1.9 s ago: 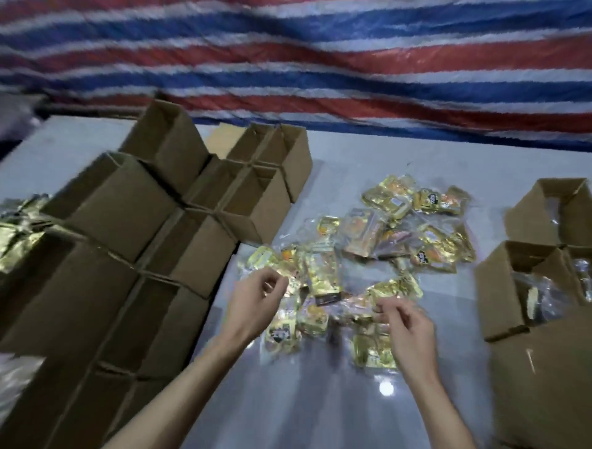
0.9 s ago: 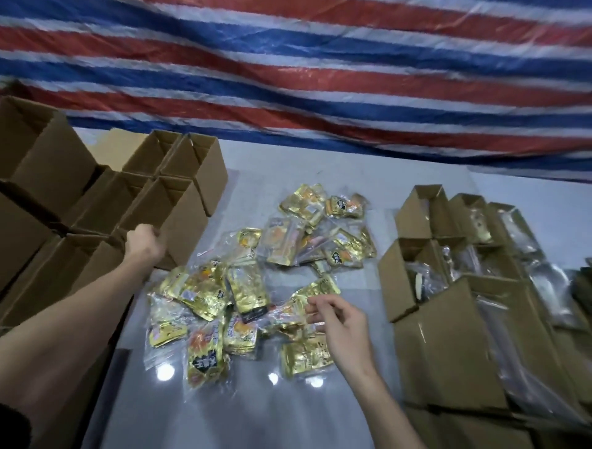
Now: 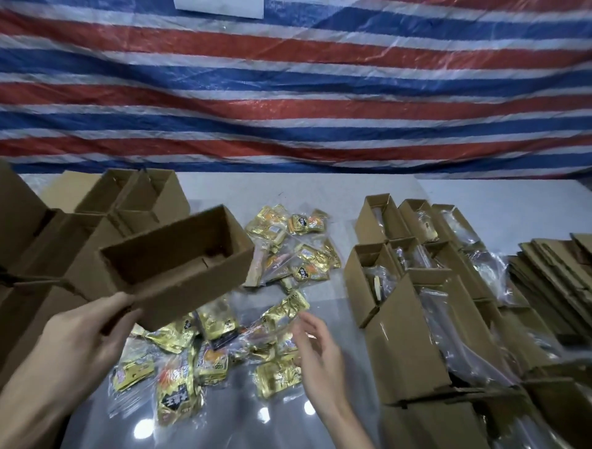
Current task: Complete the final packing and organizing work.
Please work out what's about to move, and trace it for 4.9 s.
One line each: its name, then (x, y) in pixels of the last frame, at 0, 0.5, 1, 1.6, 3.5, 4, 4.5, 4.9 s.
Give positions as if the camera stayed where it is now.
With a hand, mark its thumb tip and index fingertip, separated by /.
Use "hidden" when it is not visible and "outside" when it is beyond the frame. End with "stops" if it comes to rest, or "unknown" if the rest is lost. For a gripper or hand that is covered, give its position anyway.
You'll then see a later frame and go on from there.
small open cardboard box: (180, 264) (299, 384) (302, 448) (281, 445) hidden hidden hidden outside
clear bag of gold snack packets: (256, 343) (256, 343) (256, 343) (255, 345) hidden hidden hidden outside
left hand: (137, 321)/(141, 307) (254, 411)/(258, 405) (268, 413)/(268, 413) (263, 350)/(261, 331) unknown
right hand: (291, 325)/(292, 312) (319, 369)/(334, 350) (350, 420)/(329, 407) (320, 419)/(307, 409) unknown

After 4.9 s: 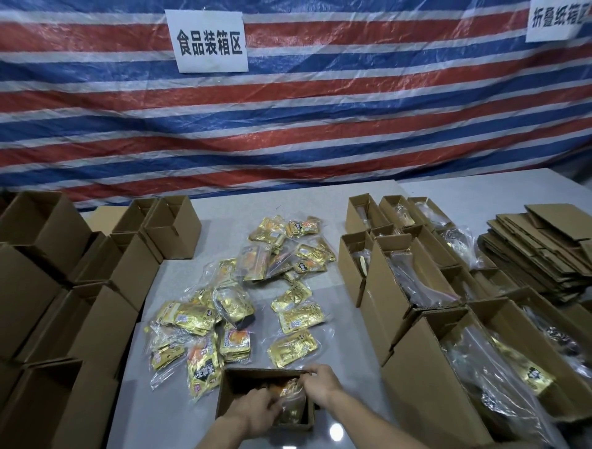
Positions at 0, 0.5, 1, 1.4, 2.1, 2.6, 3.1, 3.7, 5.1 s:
small open cardboard box: (265, 398) (270, 383) (267, 337) (272, 329) (266, 312) (275, 318) (299, 369) (312, 393) (297, 400)
clear bag of gold snack packets: (289, 400) (298, 367) (300, 330) (305, 310) (303, 288) (302, 304) (312, 359) (320, 388) (305, 399)
clear bag of gold snack packets: (294, 347) (294, 347) (294, 347) (294, 347) (294, 347) (294, 347) (298, 345) (302, 342) (275, 330)
left hand: (286, 400)/(280, 409) (293, 359)/(281, 373) (278, 350)/(282, 342) (295, 323)/(290, 321) (295, 296)/(285, 311) (287, 293)/(284, 299) (269, 317)/(269, 318) (295, 369)/(293, 347) (282, 336)/(280, 321)
right hand: (305, 377)/(300, 371) (318, 351)/(311, 354) (309, 309)/(313, 318) (323, 304)/(310, 303) (310, 280)/(310, 277) (313, 286)/(314, 286) (335, 337)/(337, 338) (350, 370)/(344, 375) (336, 380)/(332, 381)

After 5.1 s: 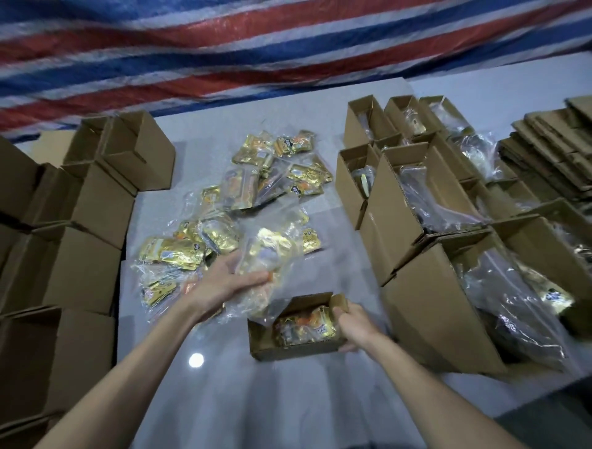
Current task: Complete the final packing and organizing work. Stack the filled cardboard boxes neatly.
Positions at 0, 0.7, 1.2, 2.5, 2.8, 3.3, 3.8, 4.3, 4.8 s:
small open cardboard box: (296, 327) (297, 331) (296, 327) (320, 244) (307, 199) (308, 126) (324, 107) (339, 128) (346, 130)
clear bag of gold snack packets: (264, 268) (292, 308) (312, 325) (324, 250) (308, 202) (308, 127) (325, 112) (339, 134) (345, 136)
left hand: (273, 274)/(270, 256) (290, 291)/(301, 289) (282, 328)/(304, 321) (316, 243)/(300, 258) (301, 229)/(308, 223) (300, 143)/(299, 146) (319, 125)/(315, 123) (336, 139)/(326, 143) (343, 141)/(334, 147)
right hand: (335, 306)/(331, 307) (335, 320)/(328, 316) (336, 314)/(330, 313) (340, 285)/(335, 276) (324, 222)/(321, 234) (326, 189)/(317, 188) (319, 185)/(312, 183) (327, 174)/(318, 167) (329, 173)/(320, 173)

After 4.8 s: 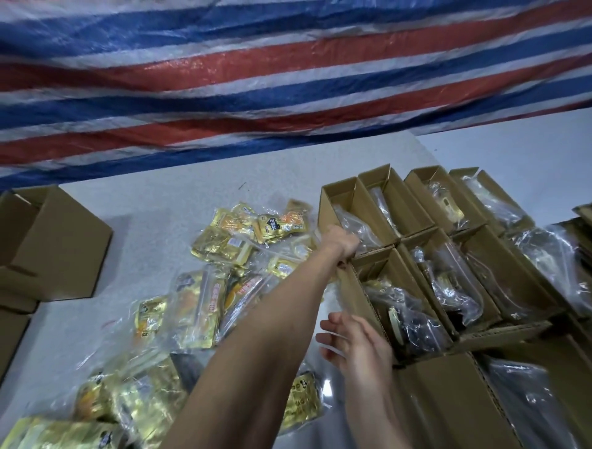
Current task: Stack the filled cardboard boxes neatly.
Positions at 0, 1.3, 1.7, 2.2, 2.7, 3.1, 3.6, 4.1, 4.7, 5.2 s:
small open cardboard box: (51, 243) (51, 243) (46, 238) (14, 203) outside outside outside outside outside outside
left hand: (352, 234)/(339, 237) (24, 275)/(42, 259) (34, 267)/(41, 261) outside outside outside outside outside outside outside
right hand: (340, 316)/(325, 321) (77, 288)/(44, 317) (208, 299)/(186, 317) (215, 320)/(186, 350) outside outside outside outside outside outside

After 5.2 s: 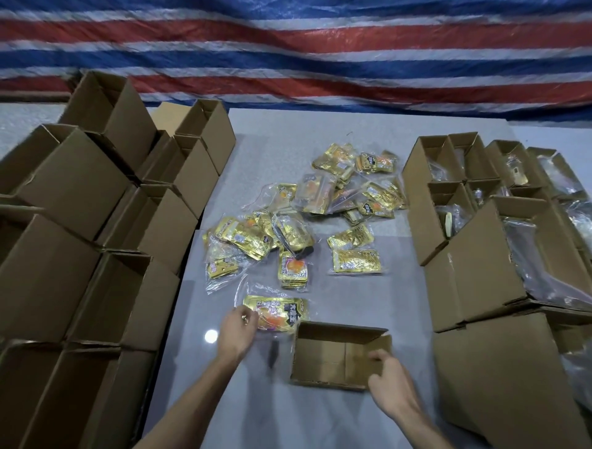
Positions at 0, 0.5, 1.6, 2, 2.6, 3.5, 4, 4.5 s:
small open cardboard box: (339, 356) (341, 353) (324, 364) (326, 370) (323, 363) (327, 350) (356, 326) (355, 324)
clear bag of gold and orange snack packets: (275, 313) (273, 314) (329, 338) (343, 364) (335, 364) (321, 355) (348, 334) (351, 335)
left hand: (255, 312)/(257, 319) (242, 316)/(239, 319) (317, 305)/(317, 325) (352, 343)/(346, 356) (328, 349)/(326, 356) (299, 302)/(300, 299) (341, 276)/(341, 271) (331, 274)/(331, 275)
right hand: (377, 377)/(368, 351) (376, 379)/(366, 355) (367, 384)/(355, 332) (357, 379)/(354, 336) (356, 383)/(350, 335) (355, 353)/(352, 341) (381, 341)/(380, 333) (379, 338)/(379, 339)

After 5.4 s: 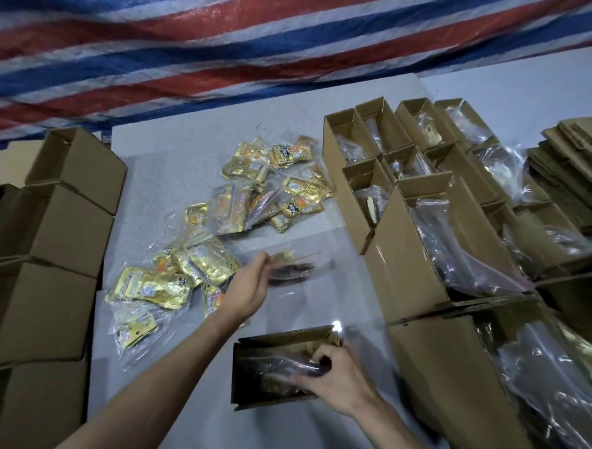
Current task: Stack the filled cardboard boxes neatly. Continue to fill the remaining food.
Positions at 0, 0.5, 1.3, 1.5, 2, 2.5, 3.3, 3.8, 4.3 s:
small open cardboard box: (285, 367) (285, 372) (277, 440) (283, 436) (286, 428) (284, 411) (282, 412) (282, 408) (284, 407)
clear bag of gold and orange snack packets: (285, 374) (280, 378) (277, 435) (279, 433) (277, 436) hidden hidden hidden hidden
clear zip bag of gold snack packets: (291, 271) (243, 304) outside (280, 433) (276, 424) (292, 430) (299, 407) (297, 406) (286, 402)
left hand: (271, 266)/(270, 268) (222, 282)/(222, 281) (178, 433)/(196, 440) (217, 409)/(230, 405) (226, 392)/(224, 422) outside/(256, 442) (282, 422)/(298, 388) (272, 408)/(284, 383) (260, 428)/(260, 417)
right hand: (288, 380)/(312, 370) (288, 403)/(310, 341) outside/(314, 420) outside/(309, 417) outside/(308, 409) (312, 428)/(306, 399) (318, 443)/(307, 422) (300, 408)/(317, 427) (309, 414)/(318, 394)

